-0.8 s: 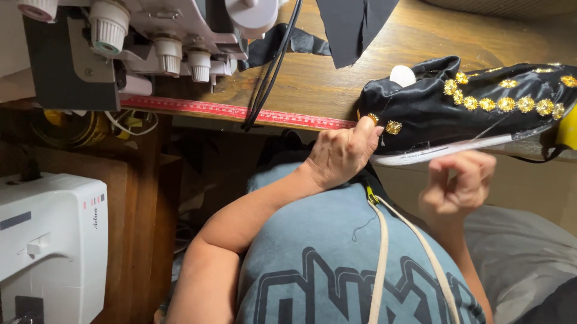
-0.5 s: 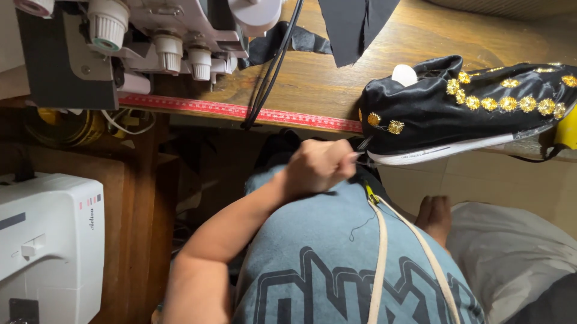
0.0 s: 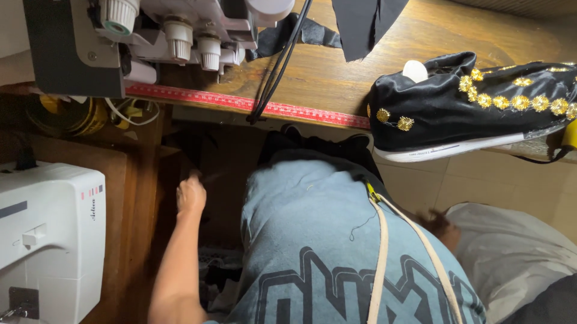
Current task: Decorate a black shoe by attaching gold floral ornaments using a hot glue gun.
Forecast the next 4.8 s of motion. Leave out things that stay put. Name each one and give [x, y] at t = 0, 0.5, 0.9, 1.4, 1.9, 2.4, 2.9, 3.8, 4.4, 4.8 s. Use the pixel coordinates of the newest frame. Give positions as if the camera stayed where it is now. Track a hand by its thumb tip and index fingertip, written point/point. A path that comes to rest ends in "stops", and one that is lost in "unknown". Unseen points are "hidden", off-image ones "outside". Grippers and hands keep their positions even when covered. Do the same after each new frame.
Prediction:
left hand: [197, 185]/[199, 180] [355, 150]/[359, 133] [373, 138]/[387, 128] [372, 136]/[388, 124] [393, 138]/[399, 118] [403, 124]/[398, 126] [383, 142]/[381, 148] [392, 133]/[391, 120] [408, 120]/[396, 117] [401, 126]/[396, 124]
right hand: [418, 214]/[429, 212] [370, 147]/[383, 125] [379, 147]/[395, 133] [368, 152]/[395, 129] [388, 162]/[432, 160] [394, 162]/[430, 158] [388, 153]/[414, 137] [386, 156]/[416, 138] [388, 154]/[426, 147] [389, 152]/[422, 142]

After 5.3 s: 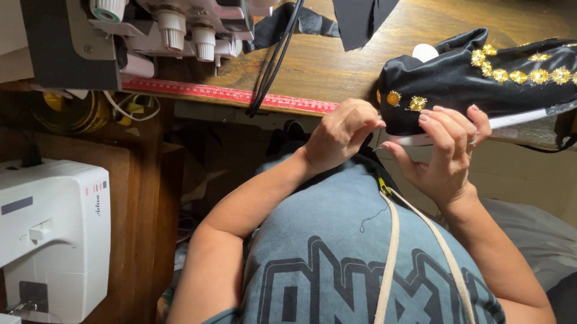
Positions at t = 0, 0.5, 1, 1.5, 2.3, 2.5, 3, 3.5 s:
black satin shoe with gold flowers: [485, 87] [488, 93] [488, 93] [488, 93] [495, 55] [493, 64] [488, 59] [495, 65]
left hand: [377, 126]/[381, 120] [256, 142]/[251, 144] [241, 151]/[251, 136] [440, 95]/[433, 66] [494, 116]/[500, 71] [545, 52]/[514, 62] [518, 45]/[495, 54] [523, 60]/[506, 63]
right hand: [386, 141]/[422, 122] [437, 151]/[436, 154] [466, 200]/[453, 187] [575, 133]/[567, 137] [523, 83]/[551, 82] [516, 82]/[549, 71] [511, 73]/[532, 56] [562, 77]/outside

